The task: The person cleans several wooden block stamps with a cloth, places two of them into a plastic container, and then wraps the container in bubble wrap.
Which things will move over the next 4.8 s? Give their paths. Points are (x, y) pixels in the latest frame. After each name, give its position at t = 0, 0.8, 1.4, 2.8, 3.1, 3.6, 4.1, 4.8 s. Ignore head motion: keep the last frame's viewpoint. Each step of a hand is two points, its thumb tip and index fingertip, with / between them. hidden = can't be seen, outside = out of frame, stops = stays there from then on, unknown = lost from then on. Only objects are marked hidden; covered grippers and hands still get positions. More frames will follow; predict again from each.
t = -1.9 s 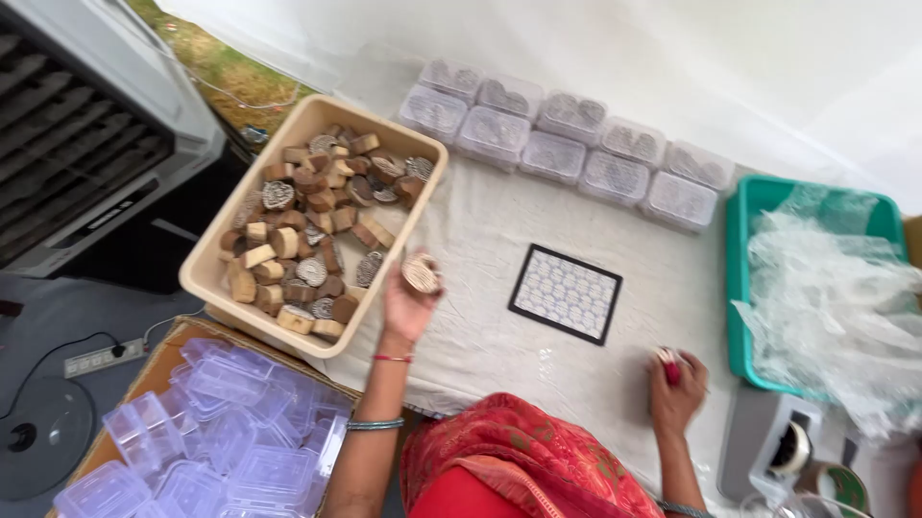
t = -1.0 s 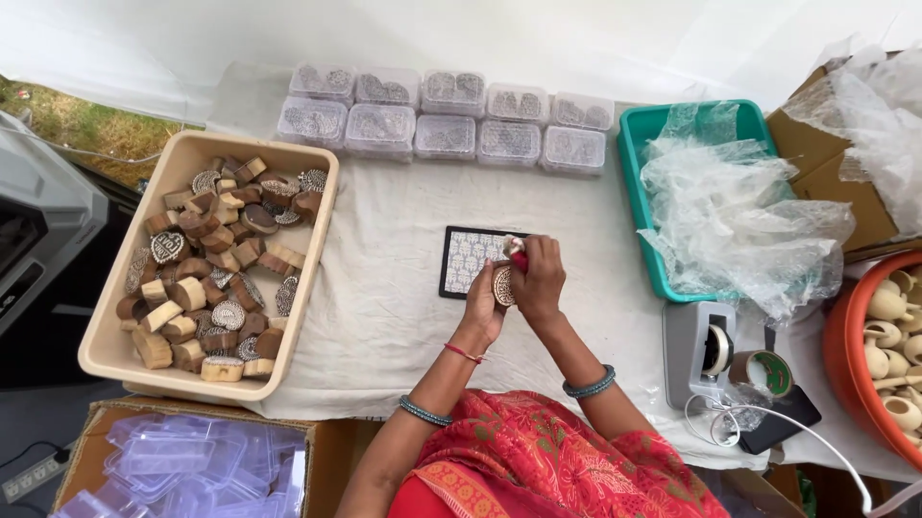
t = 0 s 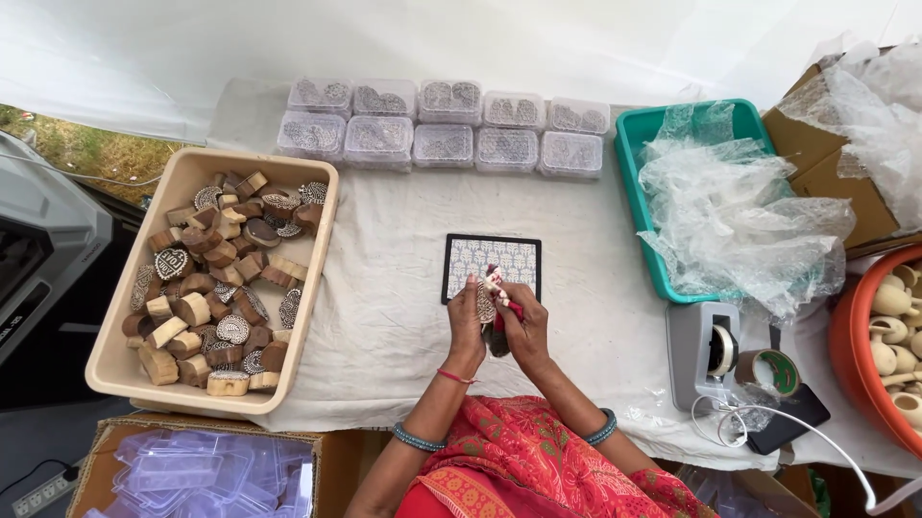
light paisley wooden stamp: (484, 302) (507, 298) (486, 271) (487, 298) (489, 300) (486, 313) (491, 309) (498, 302)
red and white patterned cloth: (500, 305) (529, 299) (507, 284) (512, 320) (506, 318) (503, 303) (494, 287) (530, 298)
left hand: (472, 276)/(492, 282) (493, 291)/(499, 291) (479, 285)/(478, 295) (487, 295)/(477, 270) (480, 289)/(491, 274) (464, 284)/(487, 281) (471, 280)/(498, 289) (484, 284)/(506, 297)
right hand: (502, 297)/(500, 287) (527, 276)/(530, 287) (497, 326)/(490, 306) (513, 305)/(515, 296) (503, 302)/(500, 291) (496, 303)/(495, 290) (502, 317)/(499, 291) (539, 283)/(537, 268)

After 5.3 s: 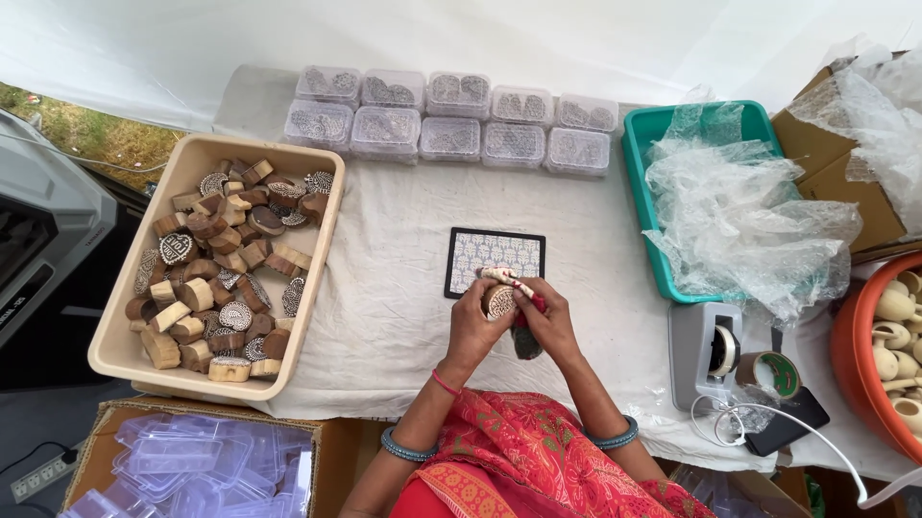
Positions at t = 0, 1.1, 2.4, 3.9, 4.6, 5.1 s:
light paisley wooden stamp: (498, 302) (517, 293) (498, 267) (494, 298) (487, 280) (495, 296)
red and white patterned cloth: (524, 305) (538, 277) (521, 288) (513, 307) (535, 325) (515, 297)
left hand: (517, 309)/(497, 283) (505, 293)/(512, 283) (494, 282)/(487, 279) (494, 289)/(482, 270) (496, 291)/(483, 273) (504, 305)/(493, 284)
right hand: (516, 293)/(513, 283) (539, 272)/(541, 264) (504, 324)/(493, 309) (505, 306)/(504, 282) (541, 294)/(535, 297) (518, 287)/(516, 274)

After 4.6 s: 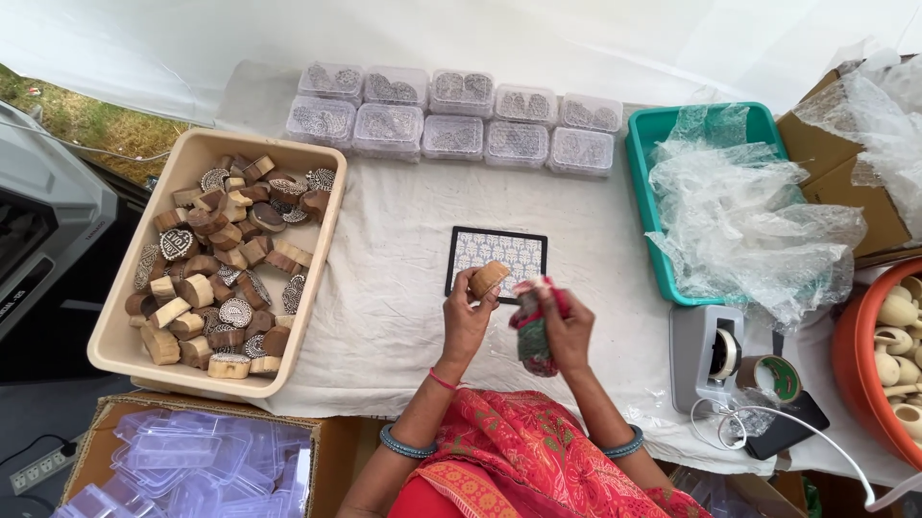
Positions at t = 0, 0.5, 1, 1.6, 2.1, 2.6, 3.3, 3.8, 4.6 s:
light paisley wooden stamp: (488, 278) (497, 295) (489, 275) (491, 281) (515, 289) (509, 287) (500, 283) (489, 297) (595, 254)
red and white patterned cloth: (536, 324) (517, 296) (538, 288) (527, 269) (529, 295) (508, 265) (521, 303) (535, 346) (528, 338)
left hand: (498, 289)/(485, 271) (506, 304)/(495, 282) (479, 278)/(485, 274) (497, 292)/(495, 286) (489, 288)/(504, 285) (485, 280)/(495, 268) (503, 286)/(501, 270) (503, 294)/(492, 282) (448, 343)/(444, 332)
right hand: (543, 293)/(537, 296) (519, 286)/(518, 273) (546, 285)/(547, 270) (511, 301)/(502, 277) (529, 283)/(524, 270) (507, 307)/(499, 293) (508, 302)/(516, 273) (505, 326)/(514, 314) (586, 255)/(605, 245)

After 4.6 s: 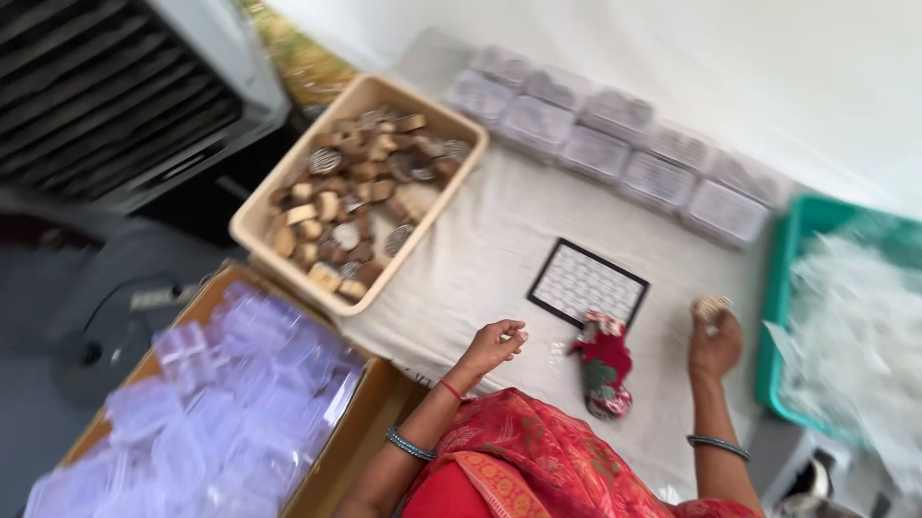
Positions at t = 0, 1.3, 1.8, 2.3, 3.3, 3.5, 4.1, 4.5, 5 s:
red and white patterned cloth: (604, 363) (566, 343) (558, 337) (584, 285) (617, 300) (576, 298) (602, 323) (632, 319) (622, 311)
dark oblong wooden stamp: hidden hidden (449, 254) (486, 265) (574, 291) (572, 291) (568, 292) (576, 301) (569, 309)
left hand: (525, 334)/(524, 324) (376, 234)/(360, 226) (438, 267)/(437, 254) (556, 279)/(561, 268) (560, 287)/(573, 289) (551, 292)/(573, 291) (568, 296)/(565, 288) (572, 304)/(570, 288) (559, 290)/(577, 292)
right hand: (695, 310)/(721, 308) (593, 370)/(586, 342) (566, 355)/(568, 340) (582, 302)/(598, 278) (631, 323)/(628, 297) (577, 332)/(580, 313) (603, 321)/(604, 310) (638, 318)/(646, 309) (620, 308)/(630, 308)

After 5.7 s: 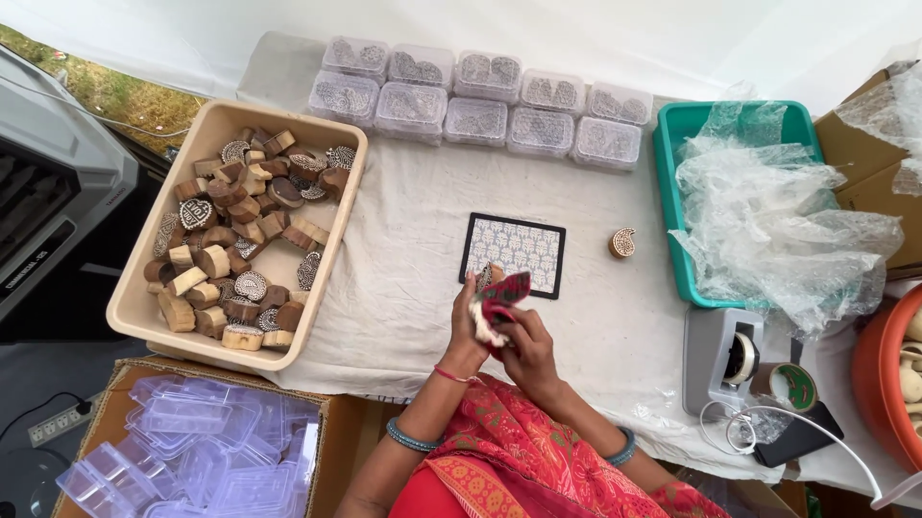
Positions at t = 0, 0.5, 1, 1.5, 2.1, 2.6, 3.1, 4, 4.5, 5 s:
red and white patterned cloth: (498, 305) (506, 294) (509, 289) (515, 298) (515, 289) (531, 254) (550, 244) (534, 281) (544, 303) (532, 318)
dark oblong wooden stamp: (490, 278) (493, 309) (496, 293) (499, 277) (501, 275) (511, 260) (514, 260) (519, 259) (504, 251) (525, 280)
left hand: (469, 273)/(496, 270) (479, 279)/(504, 294) (475, 263)/(497, 261) (478, 271)/(483, 254) (480, 257)/(495, 249) (496, 255)/(488, 259) (519, 260)/(525, 254) (527, 268)/(520, 254) (503, 264)/(494, 238) (518, 291)/(513, 252)
right hand: (509, 335)/(505, 320) (519, 301)/(513, 283) (513, 302)/(510, 294) (498, 299)/(505, 293) (490, 308)/(505, 289) (527, 284)/(526, 259) (542, 274)/(536, 248) (546, 255)/(555, 240) (543, 317)/(546, 306) (536, 297)/(538, 263)

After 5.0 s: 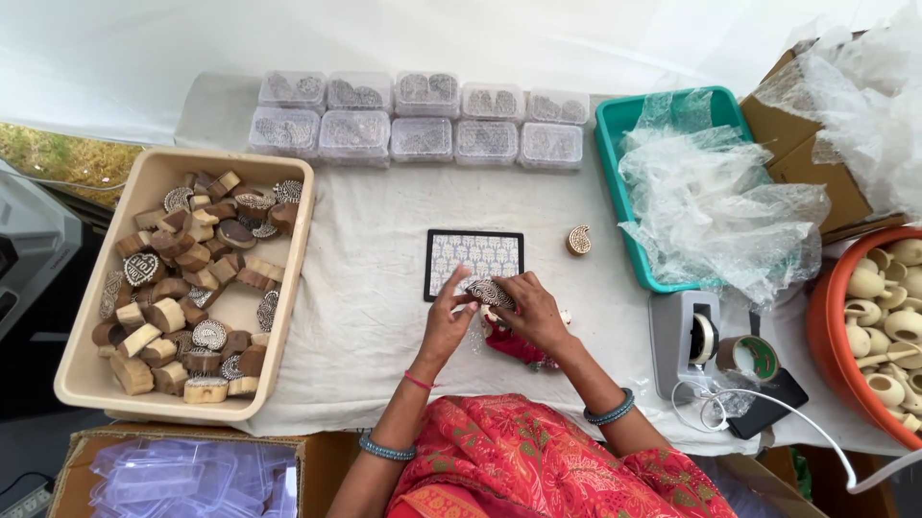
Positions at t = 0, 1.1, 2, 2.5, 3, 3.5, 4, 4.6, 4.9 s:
red and white patterned cloth: (516, 341) (516, 341) (516, 341) (516, 341) (487, 325) (526, 288) (479, 266) (491, 301) (493, 292)
dark oblong wooden stamp: (487, 292) (544, 236) stops
translucent lilac plastic container: hidden outside outside outside outside (430, 303) (459, 307) (440, 277) (447, 277)
left hand: (477, 306)/(468, 267) (306, 400)/(305, 389) outside outside outside (398, 285)/(397, 278) (445, 276)/(444, 267) (425, 275)/(424, 257) (451, 289)/(418, 260)
right hand: (494, 310)/(493, 276) (497, 333)/(507, 298) (497, 342)/(505, 316) (497, 347)/(507, 321) (498, 344)/(503, 324) (526, 297)/(536, 281) (489, 273)/(497, 261) (467, 313)/(489, 284) (473, 314)/(494, 285)

